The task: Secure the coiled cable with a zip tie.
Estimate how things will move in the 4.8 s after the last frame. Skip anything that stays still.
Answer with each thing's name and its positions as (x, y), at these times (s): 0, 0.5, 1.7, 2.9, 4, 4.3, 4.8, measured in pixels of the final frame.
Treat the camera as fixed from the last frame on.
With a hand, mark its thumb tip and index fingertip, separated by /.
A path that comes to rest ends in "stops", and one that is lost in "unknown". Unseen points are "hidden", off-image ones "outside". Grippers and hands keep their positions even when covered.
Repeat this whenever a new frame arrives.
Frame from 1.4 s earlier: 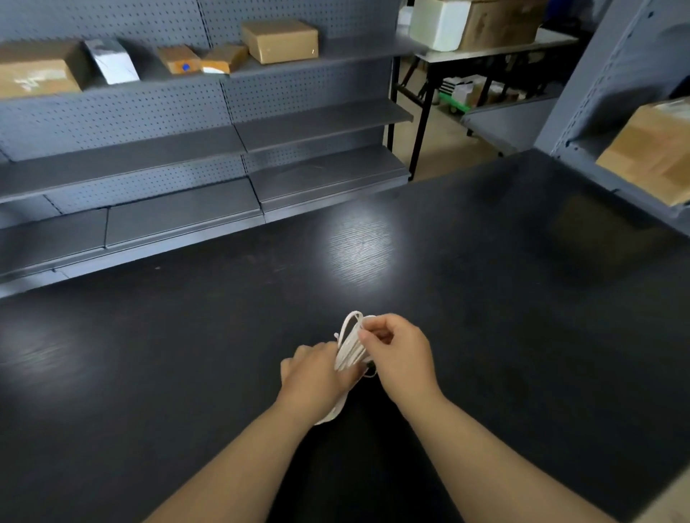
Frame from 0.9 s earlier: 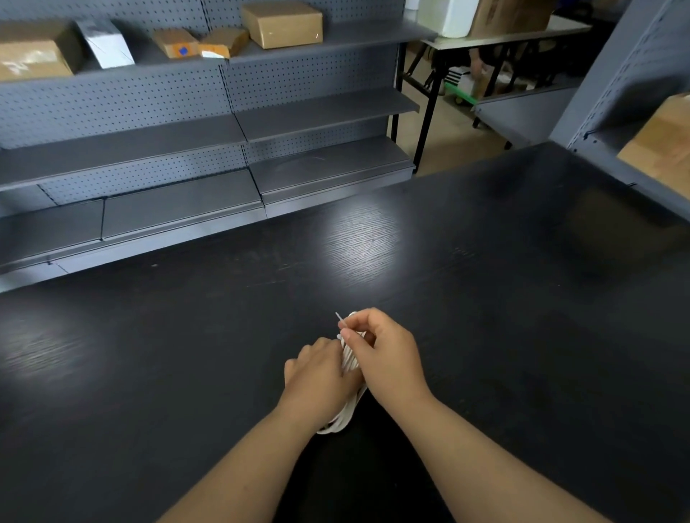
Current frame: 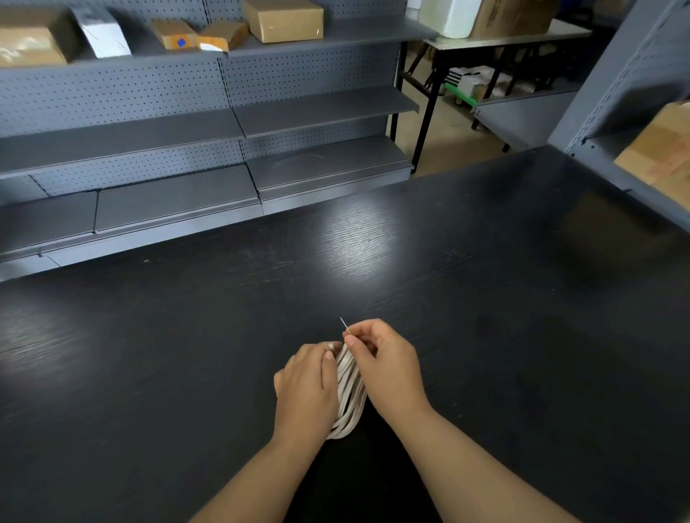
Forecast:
white zip tie: (345, 327) (339, 328) (337, 334) (331, 341) (334, 340) stops
right hand: (348, 334)/(344, 329) (343, 338)/(339, 331) (345, 336)/(338, 337) (342, 355)/(347, 359) (340, 338)/(335, 338) (342, 336)/(338, 334) (342, 340)/(337, 342)

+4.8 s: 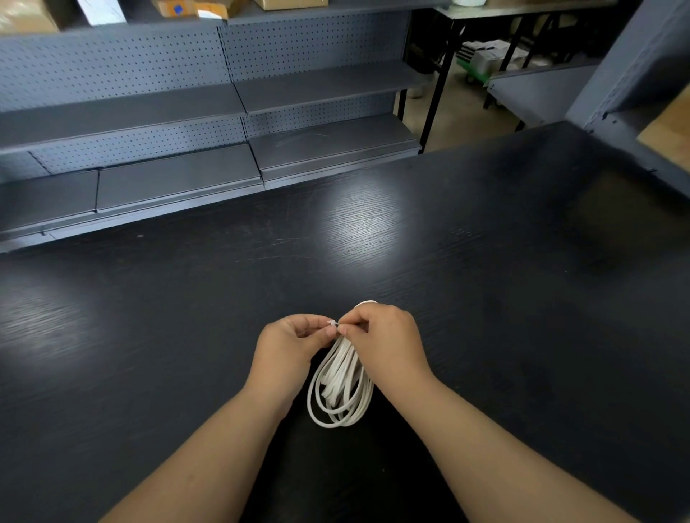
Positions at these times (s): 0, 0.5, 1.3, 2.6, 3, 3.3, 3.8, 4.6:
left hand: (336, 325)/(338, 323) (328, 311)/(341, 320) (326, 316)/(334, 329) (309, 311)/(315, 294) (324, 317)/(328, 316) (299, 315)/(309, 317) (302, 312)/(311, 311) (318, 396)/(316, 373)
right hand: (340, 319)/(335, 321) (338, 320)/(333, 315) (331, 322)/(331, 320) (337, 336)/(337, 338) (334, 331)/(335, 332) (336, 330)/(338, 332) (337, 323)/(337, 325) (349, 363)/(353, 331)

